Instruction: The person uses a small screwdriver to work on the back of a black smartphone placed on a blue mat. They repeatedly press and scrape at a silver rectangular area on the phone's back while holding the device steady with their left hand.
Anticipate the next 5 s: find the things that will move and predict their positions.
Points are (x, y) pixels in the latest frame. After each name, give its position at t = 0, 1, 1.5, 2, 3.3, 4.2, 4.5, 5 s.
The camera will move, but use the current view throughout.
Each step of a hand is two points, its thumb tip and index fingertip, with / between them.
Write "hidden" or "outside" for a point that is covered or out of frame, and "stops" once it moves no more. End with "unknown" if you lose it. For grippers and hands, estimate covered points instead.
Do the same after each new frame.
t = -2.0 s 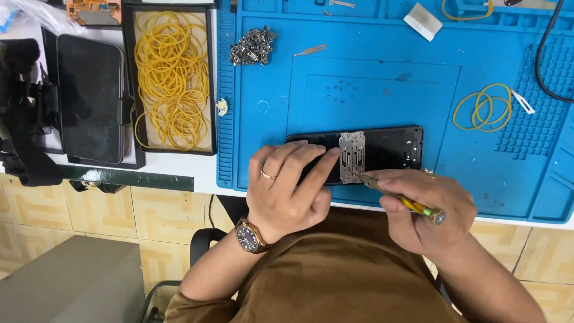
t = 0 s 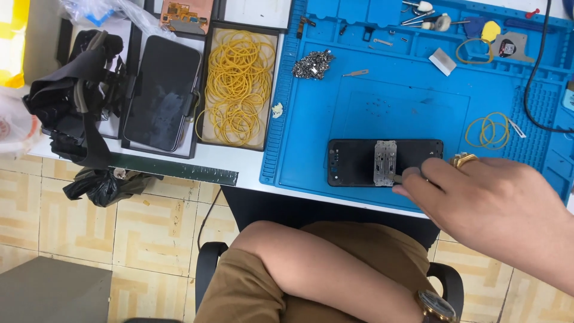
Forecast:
small yellow-handled screwdriver: (401, 179) (401, 172) (398, 174) (399, 169) (436, 136) (415, 140) stops
left hand: outside (362, 155)/(352, 121) (357, 156)/(350, 125) (356, 153)/(348, 127) (357, 148)/(348, 122) (363, 148)/(350, 117) stops
right hand: (408, 195)/(424, 185) (415, 176)/(419, 193) (423, 181)/(418, 191) (397, 186)/(426, 192) (427, 132)/(433, 130) (408, 139)/(411, 133) stops

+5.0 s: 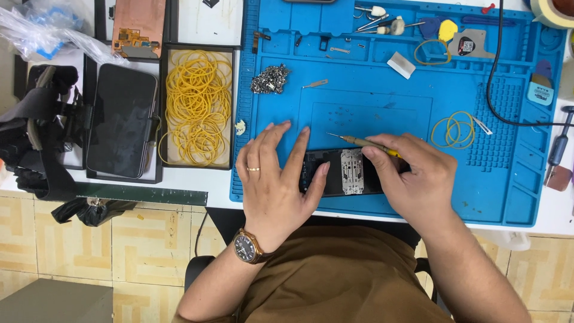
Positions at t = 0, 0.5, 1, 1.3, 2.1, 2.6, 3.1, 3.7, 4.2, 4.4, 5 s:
small yellow-handled screwdriver: (375, 146) (367, 142) (380, 148) (413, 167) (453, 197) (430, 215) (432, 212) (426, 192) (398, 195) (399, 196) (391, 202)
black smartphone with silver hinge plate: (352, 170) (352, 169) (355, 171) (356, 171) (361, 173) (359, 178) (363, 177) (361, 168) (357, 165) stops
left hand: (323, 164)/(306, 131) (335, 166)/(314, 124) (343, 171)/(325, 125) (342, 170)/(325, 124) (348, 171)/(330, 125) (340, 175)/(319, 133) (338, 173)/(323, 142) (332, 173)/(326, 152) stops
right hand: (366, 147)/(369, 140) (361, 144)/(363, 134) (374, 149)/(375, 141) (408, 168)/(410, 157) (446, 196)/(446, 188) (422, 214)/(422, 205) (422, 213)/(424, 203) (425, 193)/(411, 186) (388, 195)/(388, 186) (391, 197)/(389, 188) (380, 204)/(378, 192)

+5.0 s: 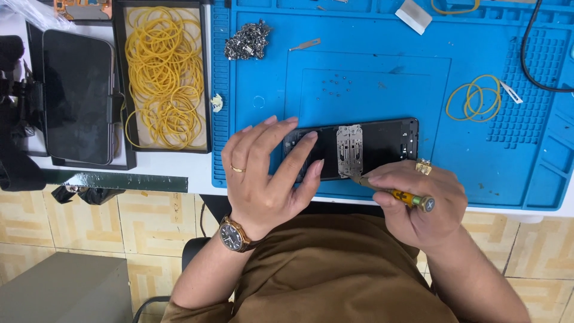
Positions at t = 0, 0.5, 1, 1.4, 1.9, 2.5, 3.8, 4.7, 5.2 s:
small yellow-handled screwdriver: (393, 192) hidden hidden hidden hidden (375, 126) (393, 179) (359, 197) (360, 192)
black smartphone with silver hinge plate: (351, 151) (350, 160) (350, 171) (352, 169) (348, 172) (342, 164) (349, 160) (343, 167) (343, 165)
left hand: (317, 159)/(315, 137) (316, 166)/(314, 147) (313, 173)/(310, 156) (316, 170)/(312, 151) (307, 166)/(302, 147) (291, 150)/(281, 114) (308, 154)/(307, 112) (305, 158)/(301, 123) (305, 156)/(296, 123)
right hand: (379, 195)/(379, 180) (359, 204)/(344, 190) (377, 201)/(372, 228) (397, 199)/(387, 233) (357, 198)/(389, 231) (363, 131)/(372, 121) (388, 196)/(398, 171) (363, 207)/(383, 202) (362, 201)/(389, 200)

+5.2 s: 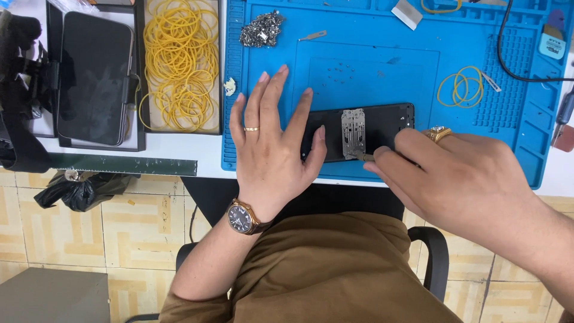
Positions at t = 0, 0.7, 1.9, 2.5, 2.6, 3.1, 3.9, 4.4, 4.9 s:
small yellow-handled screwdriver: (370, 158) (369, 156) (361, 158) (359, 160) (358, 160) (371, 161) (364, 156) (375, 154) (387, 94)
black smartphone with silver hinge plate: (354, 134) (353, 134) (349, 140) (347, 139) (347, 138) (350, 138) (350, 134) (358, 128) (364, 110)
left hand: (318, 126)/(310, 95) (319, 127)/(311, 101) (318, 132)/(309, 103) (316, 133)/(309, 104) (316, 131)/(309, 103) (317, 132)/(310, 103) (317, 128)/(311, 100) (323, 125)/(317, 94) (334, 120)/(306, 77)
right hand: (373, 165)/(397, 163) (406, 154)/(381, 160) (367, 164)/(388, 161) (366, 169)/(388, 162) (375, 164)/(387, 166) (402, 159)/(372, 166) (401, 148)/(384, 152) (370, 168)/(387, 133) (379, 104)/(385, 86)

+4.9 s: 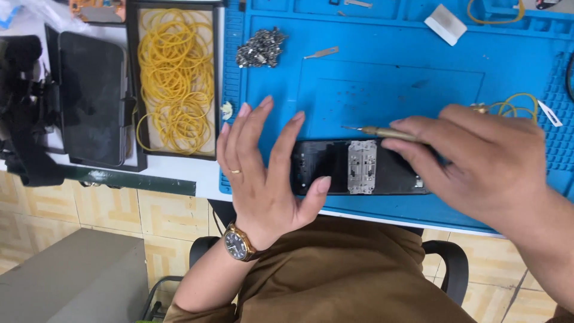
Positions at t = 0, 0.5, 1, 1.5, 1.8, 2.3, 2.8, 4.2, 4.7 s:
small yellow-handled screwdriver: (400, 135) (396, 132) (429, 174) (402, 204) (411, 208) (418, 207) (390, 211) (397, 216) (401, 140)
black smartphone with silver hinge plate: (362, 167) (371, 168) (372, 170) (364, 178) (365, 180) (365, 178) (365, 180) (364, 180) (371, 176)
left hand: (325, 179)/(300, 119) (350, 170)/(340, 119) (337, 171)/(329, 130) (356, 187)/(345, 122) (355, 188)/(345, 126) (333, 172)/(324, 132) (331, 173)/(323, 139) (321, 167)/(319, 135) (337, 177)/(337, 131)
right hand: (389, 146)/(399, 125) (384, 141)/(392, 121) (431, 188)/(432, 167) (406, 223)/(418, 204) (418, 229)/(428, 209) (418, 226)/(436, 206) (396, 221)/(411, 212) (409, 211)/(403, 216) (386, 145)/(395, 135)

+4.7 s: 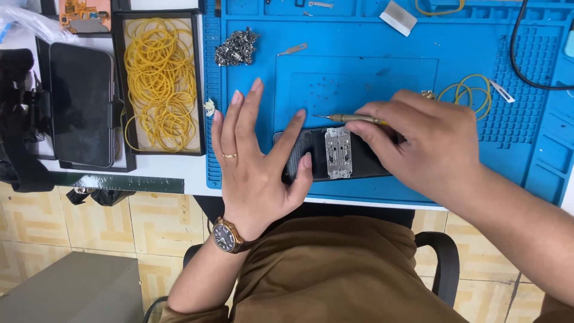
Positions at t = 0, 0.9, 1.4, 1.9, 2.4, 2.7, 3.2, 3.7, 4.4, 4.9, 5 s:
small yellow-handled screwdriver: (364, 119) (362, 125) (387, 134) (402, 172) (400, 184) (403, 187) (360, 191) (367, 192) (361, 205) (343, 180) (344, 186)
black smartphone with silver hinge plate: (339, 153) (339, 156) (337, 155) (337, 155) (336, 156) (336, 155) (334, 155) (332, 157) stops
left hand: (307, 154)/(306, 115) (322, 158)/(315, 114) (320, 157)/(313, 119) (320, 155)/(310, 111) (321, 155)/(307, 106) (316, 153)/(298, 102) (298, 152)/(297, 121) (297, 154)/(298, 130) (293, 157)/(294, 136) stops
right hand: (351, 124)/(359, 116) (346, 131)/(358, 118) (374, 144)/(387, 129) (402, 201)/(410, 162) (411, 217)/(408, 172) (415, 213)/(411, 173) (368, 200)/(378, 193) (400, 190)/(361, 185) (333, 201)/(378, 225) (358, 190)/(365, 190) (368, 185)/(371, 202)

